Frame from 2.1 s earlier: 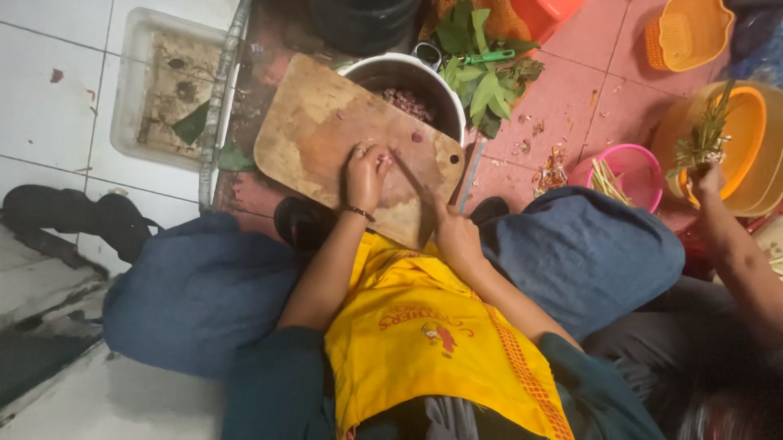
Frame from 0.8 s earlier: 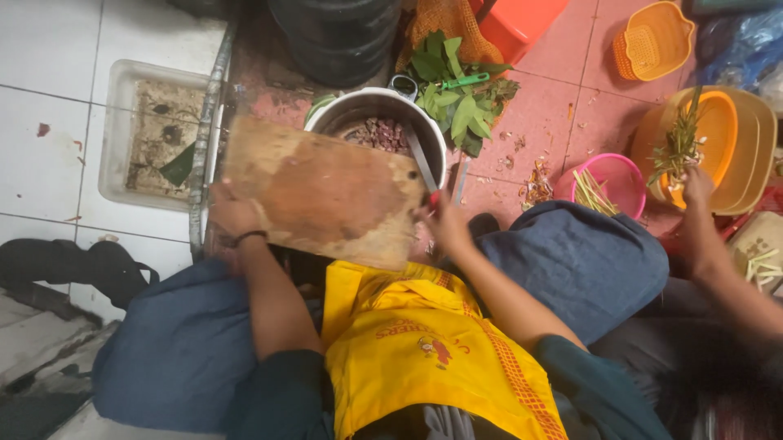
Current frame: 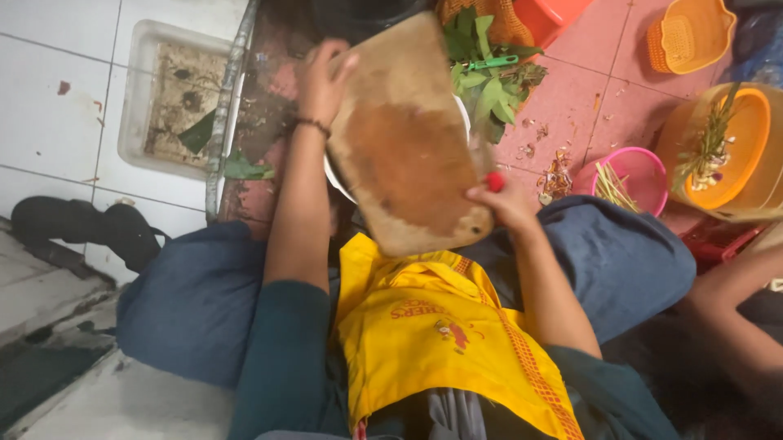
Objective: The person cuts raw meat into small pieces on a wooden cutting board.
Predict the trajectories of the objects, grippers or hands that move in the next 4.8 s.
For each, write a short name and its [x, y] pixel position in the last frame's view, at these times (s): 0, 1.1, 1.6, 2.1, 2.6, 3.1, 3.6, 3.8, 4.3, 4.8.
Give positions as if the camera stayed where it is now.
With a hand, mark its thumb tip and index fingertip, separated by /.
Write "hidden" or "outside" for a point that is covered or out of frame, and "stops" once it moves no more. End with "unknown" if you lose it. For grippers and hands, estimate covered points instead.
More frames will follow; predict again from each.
wooden cutting board: [406, 137] [549, 125] [516, 131] [375, 152] [360, 145] stops
red-handled knife: [486, 159] [650, 157] [613, 151] [461, 137] [448, 145] [429, 164] [386, 159] [383, 139] [388, 152] [408, 193]
large chunk of meat: hidden [357, 153] [368, 136] [346, 140] [390, 152] [383, 156] [375, 155] [374, 153] [375, 152] [369, 140]
left hand: [354, 58]/[343, 50] [393, 170]/[380, 135] [362, 112]/[350, 103] [325, 137]/[308, 93] [378, 162]/[358, 119] [378, 149]/[370, 125] [373, 153]/[358, 127] [374, 156]/[358, 128] [368, 152]/[356, 131] [354, 148]/[346, 129]
right hand: [471, 194]/[477, 190] [585, 203]/[600, 193] [559, 200]/[572, 187] [435, 179]/[440, 172] [445, 172]/[451, 165] [435, 217]/[444, 192] [413, 206]/[417, 198] [407, 190]/[408, 185] [408, 193]/[412, 188] [426, 242]/[440, 237]

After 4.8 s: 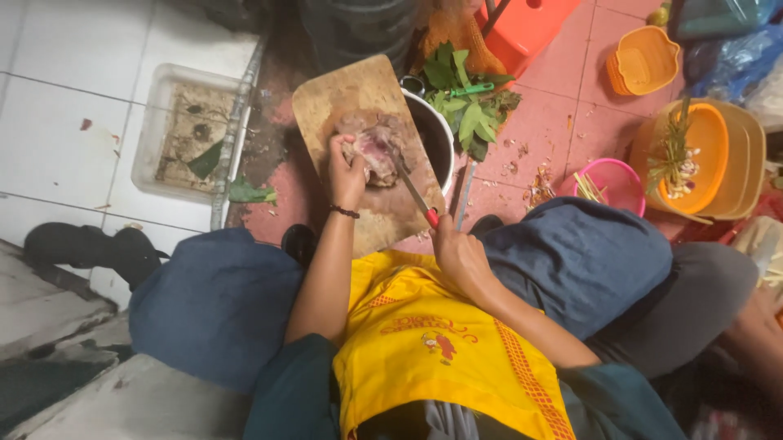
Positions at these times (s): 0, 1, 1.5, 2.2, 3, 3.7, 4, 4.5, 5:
red-handled knife: [414, 189] [379, 148] [377, 141] [429, 188] [409, 164] [411, 188] [383, 144] [426, 180] [382, 139]
left hand: [362, 157]/[354, 140] [368, 156]/[352, 146] [365, 161]/[348, 150] [382, 168]/[375, 145] [378, 169]/[370, 146] [385, 166]/[372, 144] [382, 163]/[371, 145] [382, 172]/[374, 143] [380, 166]/[371, 141]
right hand: [434, 235]/[447, 230] [410, 194]/[396, 161] [408, 187]/[395, 162] [459, 242]/[451, 209] [436, 202]/[427, 178] [439, 234]/[428, 203] [408, 189]/[397, 165] [451, 220]/[443, 196] [407, 188]/[397, 158]

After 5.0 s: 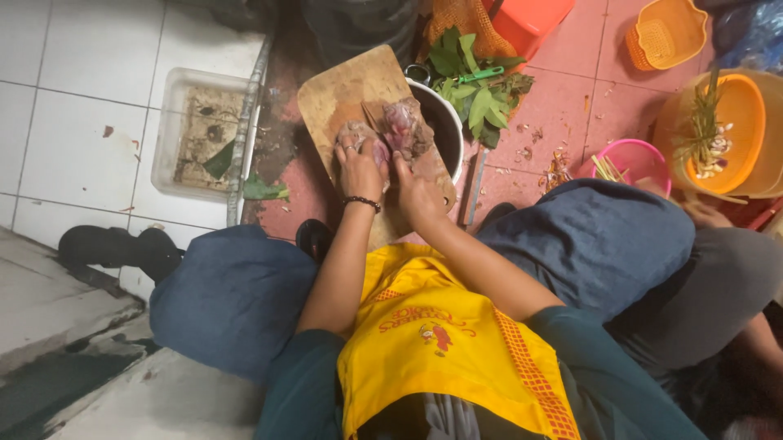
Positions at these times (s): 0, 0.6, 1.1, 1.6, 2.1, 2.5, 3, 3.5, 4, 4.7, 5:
red-handled knife: [383, 137] [393, 148] [393, 144] [394, 143] [392, 143] [415, 184] [419, 189] [418, 185] [454, 181] [457, 173] [475, 162]
large chunk of meat: [369, 144] [373, 148] [373, 147] [373, 148] [372, 149] [372, 150] [373, 150] [369, 151] [371, 157] [360, 111] [343, 118]
left hand: [384, 164]/[373, 140] [385, 167]/[372, 142] [387, 166]/[374, 143] [386, 168]/[374, 144] [384, 169]/[373, 144] [386, 170]/[373, 147] [378, 172]/[371, 148] [374, 169]/[364, 146] [371, 171]/[351, 133] [363, 97]/[357, 90] [427, 133]/[422, 114]
right hand: [411, 185]/[400, 156] [410, 187]/[411, 169] [422, 192]/[412, 165] [417, 184]/[409, 162] [419, 190]/[410, 164] [434, 212]/[427, 188] [435, 216]/[432, 190] [437, 222]/[437, 195] [478, 223]/[473, 196] [478, 215]/[475, 189] [488, 204]/[497, 180]

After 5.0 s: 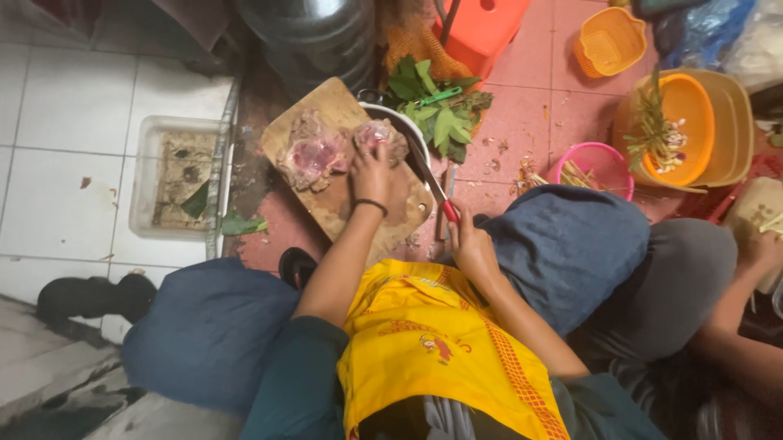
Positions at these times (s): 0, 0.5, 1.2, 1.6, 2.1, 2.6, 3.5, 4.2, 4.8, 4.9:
red-handled knife: [434, 186] [419, 187] [407, 201] [396, 206] [380, 242] [369, 250] [391, 213] [379, 213] [366, 193] [373, 200]
smaller chunk of meat: [380, 144] [378, 186] [363, 197] [363, 197] [363, 197] [363, 197] [366, 195] [370, 189] stops
left hand: [389, 161]/[382, 144] [366, 181]/[363, 170] [330, 201]/[334, 192] [331, 208]/[327, 201] [338, 221]/[336, 216] [339, 225]/[335, 229] [362, 206]/[347, 174] [369, 207]/[342, 172] [370, 198]/[344, 174] [369, 199]/[345, 176]
right hand: [452, 224]/[456, 201] [440, 232]/[442, 212] [431, 242]/[429, 217] [423, 246]/[420, 221] [403, 270]/[393, 245] [391, 283]/[385, 259] [418, 254]/[420, 230] [416, 263]/[398, 224] [398, 232]/[388, 204] [406, 235]/[406, 222]

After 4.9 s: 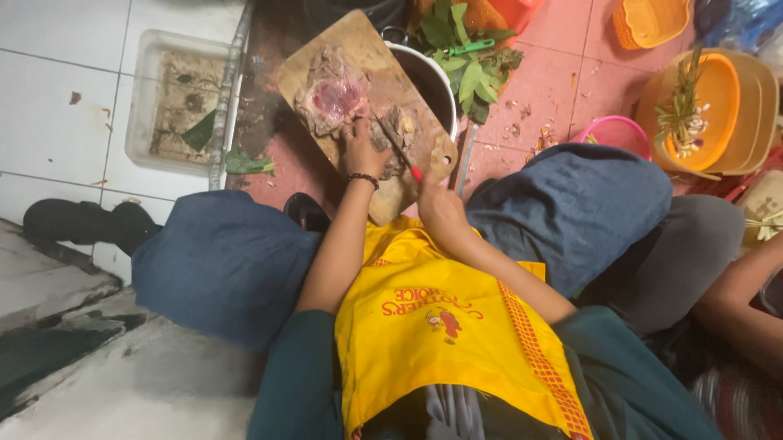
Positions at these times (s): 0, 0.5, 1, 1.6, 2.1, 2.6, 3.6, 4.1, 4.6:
red-handled knife: [398, 149] [398, 148] [403, 159] [401, 153] [410, 172] [416, 175] [412, 174] [426, 143] [400, 120]
smaller chunk of meat: [391, 136] [393, 139] [392, 142] [392, 137] [394, 141] [394, 141] [370, 108] [367, 126] [387, 155]
left hand: [390, 149]/[368, 122] [389, 149]/[361, 109] [386, 148]/[360, 107] [388, 152]/[366, 109] [386, 149]/[362, 111] [384, 145]/[359, 111] [369, 104]/[349, 77] [365, 127]/[361, 98] [380, 157]/[379, 124]
right hand: [428, 189]/[429, 176] [426, 185]/[427, 180] [427, 190]/[429, 180] [426, 189]/[428, 182] [431, 196]/[435, 192] [438, 202]/[442, 197] [444, 211]/[449, 209] [445, 178]/[457, 167] [417, 145]/[426, 142]

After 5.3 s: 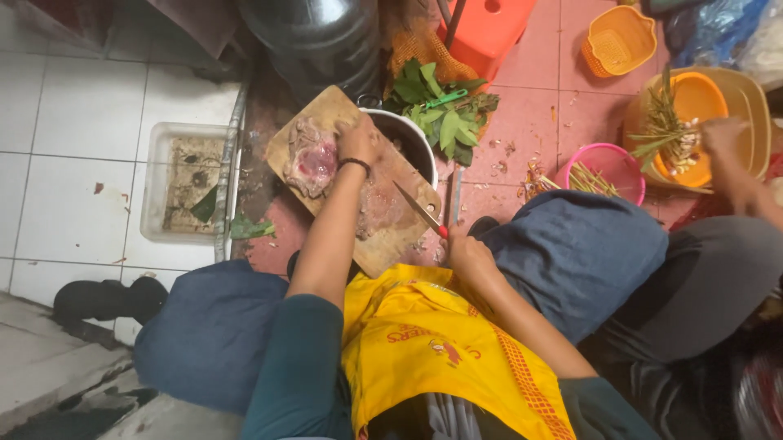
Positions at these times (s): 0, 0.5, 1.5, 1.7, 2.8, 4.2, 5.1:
red-handled knife: [422, 210] [419, 206] [412, 209] [394, 218] [373, 187] [398, 216] [395, 213]
smaller chunk of meat: [373, 208] [373, 208] [367, 196] [359, 198] stops
small pink cut of meat: [365, 132] [351, 122] stops
left hand: [380, 143]/[370, 122] [350, 151]/[348, 142] [373, 206]/[360, 186] [373, 205]/[361, 189] [376, 203]/[363, 186] [368, 200]/[340, 176] [373, 203]/[356, 187]
right hand: [445, 241]/[453, 238] [439, 236]/[449, 231] [430, 237]/[440, 228] [422, 248]/[430, 246] [405, 215]/[406, 211] [426, 244]/[433, 240] [419, 243]/[416, 224]

